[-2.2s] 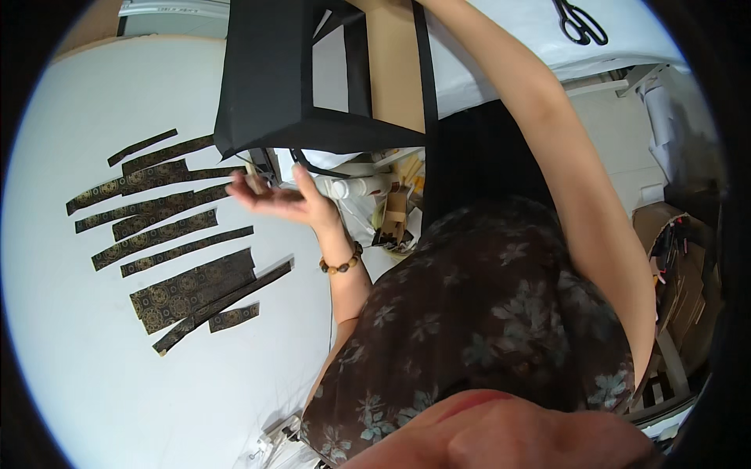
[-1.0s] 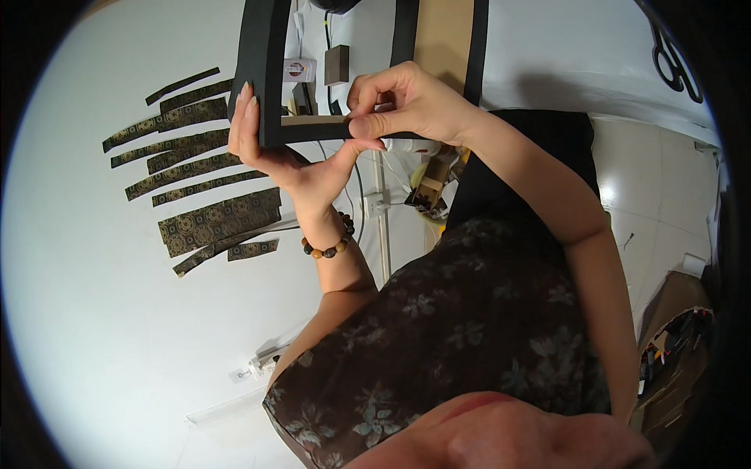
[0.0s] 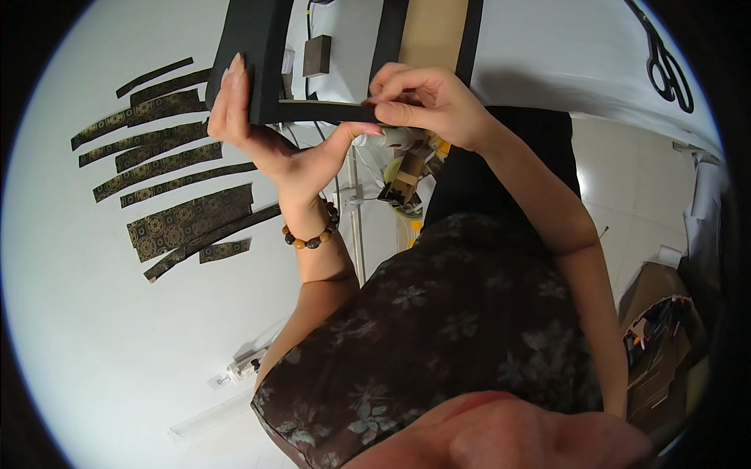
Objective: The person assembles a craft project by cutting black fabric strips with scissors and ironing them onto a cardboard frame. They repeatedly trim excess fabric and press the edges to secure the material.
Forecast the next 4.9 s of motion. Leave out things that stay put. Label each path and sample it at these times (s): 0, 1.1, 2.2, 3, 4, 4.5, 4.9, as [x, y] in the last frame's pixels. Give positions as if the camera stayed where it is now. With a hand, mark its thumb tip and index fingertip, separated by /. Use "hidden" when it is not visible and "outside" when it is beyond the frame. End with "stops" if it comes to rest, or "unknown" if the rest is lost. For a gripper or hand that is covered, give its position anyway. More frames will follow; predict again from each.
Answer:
cardboard frame covered in black fabric: [346, 45] [354, 45] [342, 42] [289, 11] [266, 13] [300, 61] [330, 85]
black and copper cordless iron: hidden hidden hidden hidden outside outside [434, 49]
left hand: [389, 126]/[235, 72] [368, 112]/[233, 66] [382, 141]/[227, 99] [373, 99]/[249, 81] [305, 195]/[290, 124] [305, 103]/outside [322, 74]/outside
right hand: [380, 114]/[379, 115] [379, 128]/[370, 97] [370, 115]/[374, 115] unknown

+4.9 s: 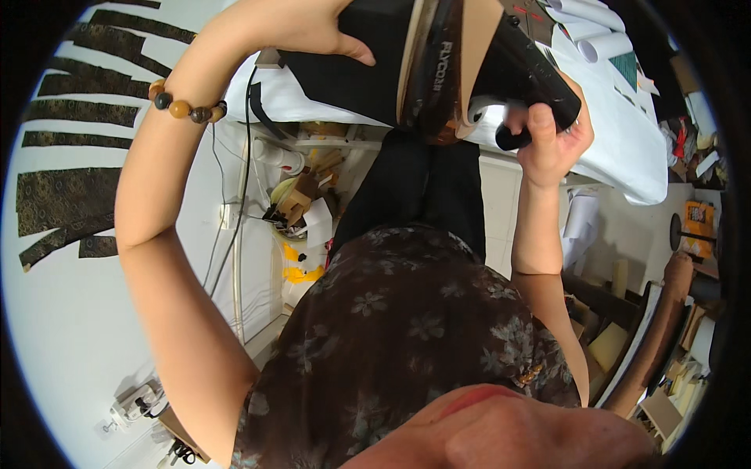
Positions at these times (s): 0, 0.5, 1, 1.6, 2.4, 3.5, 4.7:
cardboard frame covered in black fabric: [370, 59] [374, 46] [387, 36] [407, 35] outside outside [400, 20]
black and copper cordless iron: [475, 70] [455, 89] [449, 97] [447, 116] [451, 86] [452, 75] [524, 128]
left hand: [363, 48]/outside [368, 41]/outside [365, 43]/outside [377, 37]/outside [381, 53]/outside [387, 70]/outside [363, 35]/outside
right hand: [530, 102]/[538, 69] [503, 97]/[501, 100] [498, 86]/[494, 101] [478, 95]/[473, 111] [459, 20]/[466, 49] [432, 6]/[446, 29] [572, 119]/[559, 133]

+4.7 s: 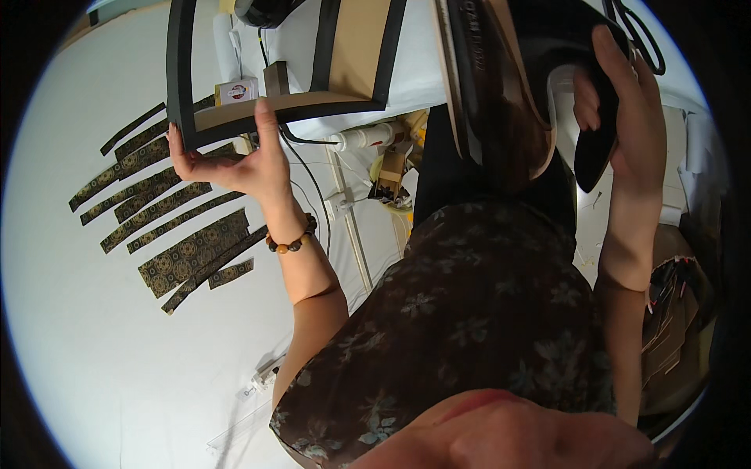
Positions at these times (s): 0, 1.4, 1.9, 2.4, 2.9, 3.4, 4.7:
cardboard frame covered in black fabric: [282, 53] [269, 53] [209, 84] [192, 65] [184, 68] [299, 9] [282, 23]
black and copper cordless iron: [522, 82] [384, 58] [507, 3] hidden hidden outside outside
left hand: [264, 102]/[172, 130] [359, 107]/[282, 108] [225, 109]/[194, 111] [210, 117]/[199, 112] [249, 89]/[196, 110] [387, 94]/[331, 88] [354, 100]/[393, 99]
right hand: [599, 33]/[591, 65] [316, 20]/[346, 28] unknown

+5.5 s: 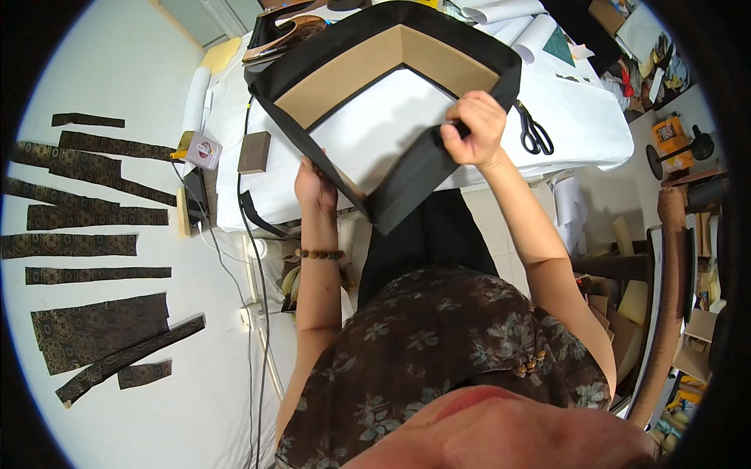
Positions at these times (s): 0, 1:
cardboard frame covered in black fabric: [381, 111] [371, 131]
left hand: [302, 156]/[317, 147] [312, 203]/[326, 196]
right hand: [440, 119]/[456, 118] [364, 201]/[366, 189]

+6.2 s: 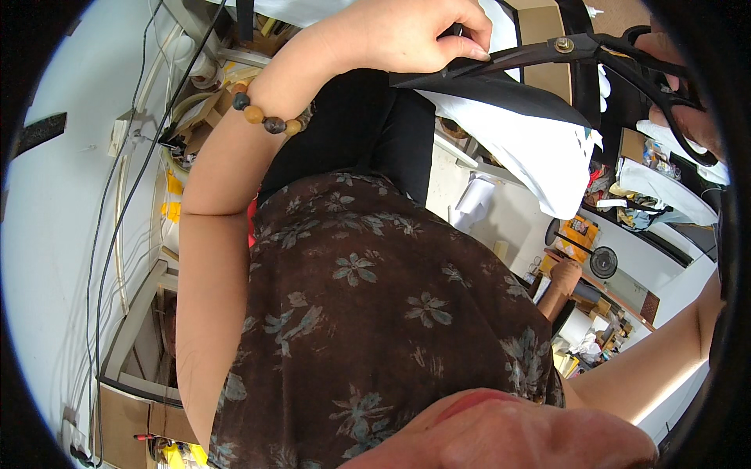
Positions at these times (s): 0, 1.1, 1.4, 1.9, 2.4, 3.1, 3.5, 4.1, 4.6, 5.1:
cardboard frame covered in black fabric: [499, 53] [500, 52] [498, 51] [497, 51] [498, 51] [501, 54] [522, 68] [504, 27] [532, 33] [556, 52]
large black scissors: hidden hidden [585, 68] [581, 87] [576, 104] [565, 128] [555, 208] [553, 130] [550, 156] [571, 113]
left hand: [475, 48]/[471, 49] [473, 46]/[468, 43] [474, 45]/[469, 42] [470, 45]/[465, 40] [470, 46]/[469, 43] [462, 42]/[458, 39] [446, 42]/[454, 38] [436, 40]/[476, 40] [500, 96]/[521, 99] [499, 101]/[514, 105]

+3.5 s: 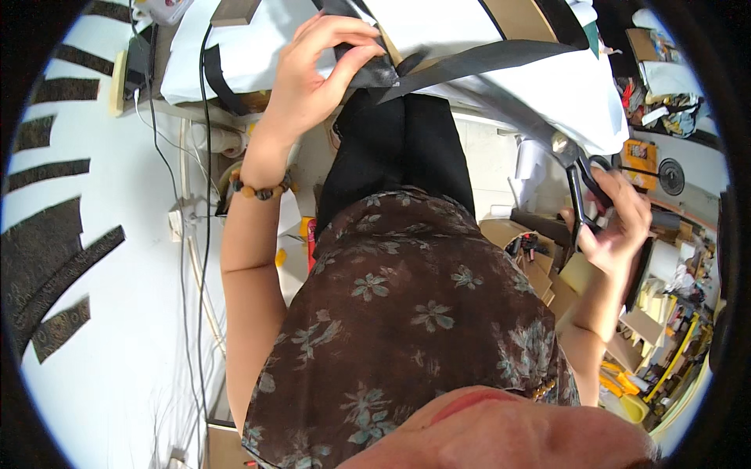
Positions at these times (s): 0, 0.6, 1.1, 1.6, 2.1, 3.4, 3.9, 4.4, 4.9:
cardboard frame covered in black fabric: [452, 26] outside outside outside outside [456, 6] [456, 10] [450, 14] [448, 17]
large black scissors: [566, 152] [543, 61] [555, 89] [539, 37] [522, 58] [540, 136] [534, 132] [533, 131] [539, 128]
left hand: [369, 49]/[372, 41] [362, 51]/[395, 28] [461, 61]/[482, 52] [459, 68]/[475, 64] [461, 63]/[480, 58] [475, 59]/[480, 58] [483, 54]/[480, 53] [491, 49]/[490, 50] [502, 49]/[497, 50]
right hand: [571, 208]/[593, 169] [486, 50]/[506, 57] [528, 105]/[540, 103] [510, 38]/[534, 45] [492, 75]/[508, 80] [548, 176]/[560, 152] [544, 175]/[557, 149] [547, 178]/[559, 149] [555, 173]/[565, 144]

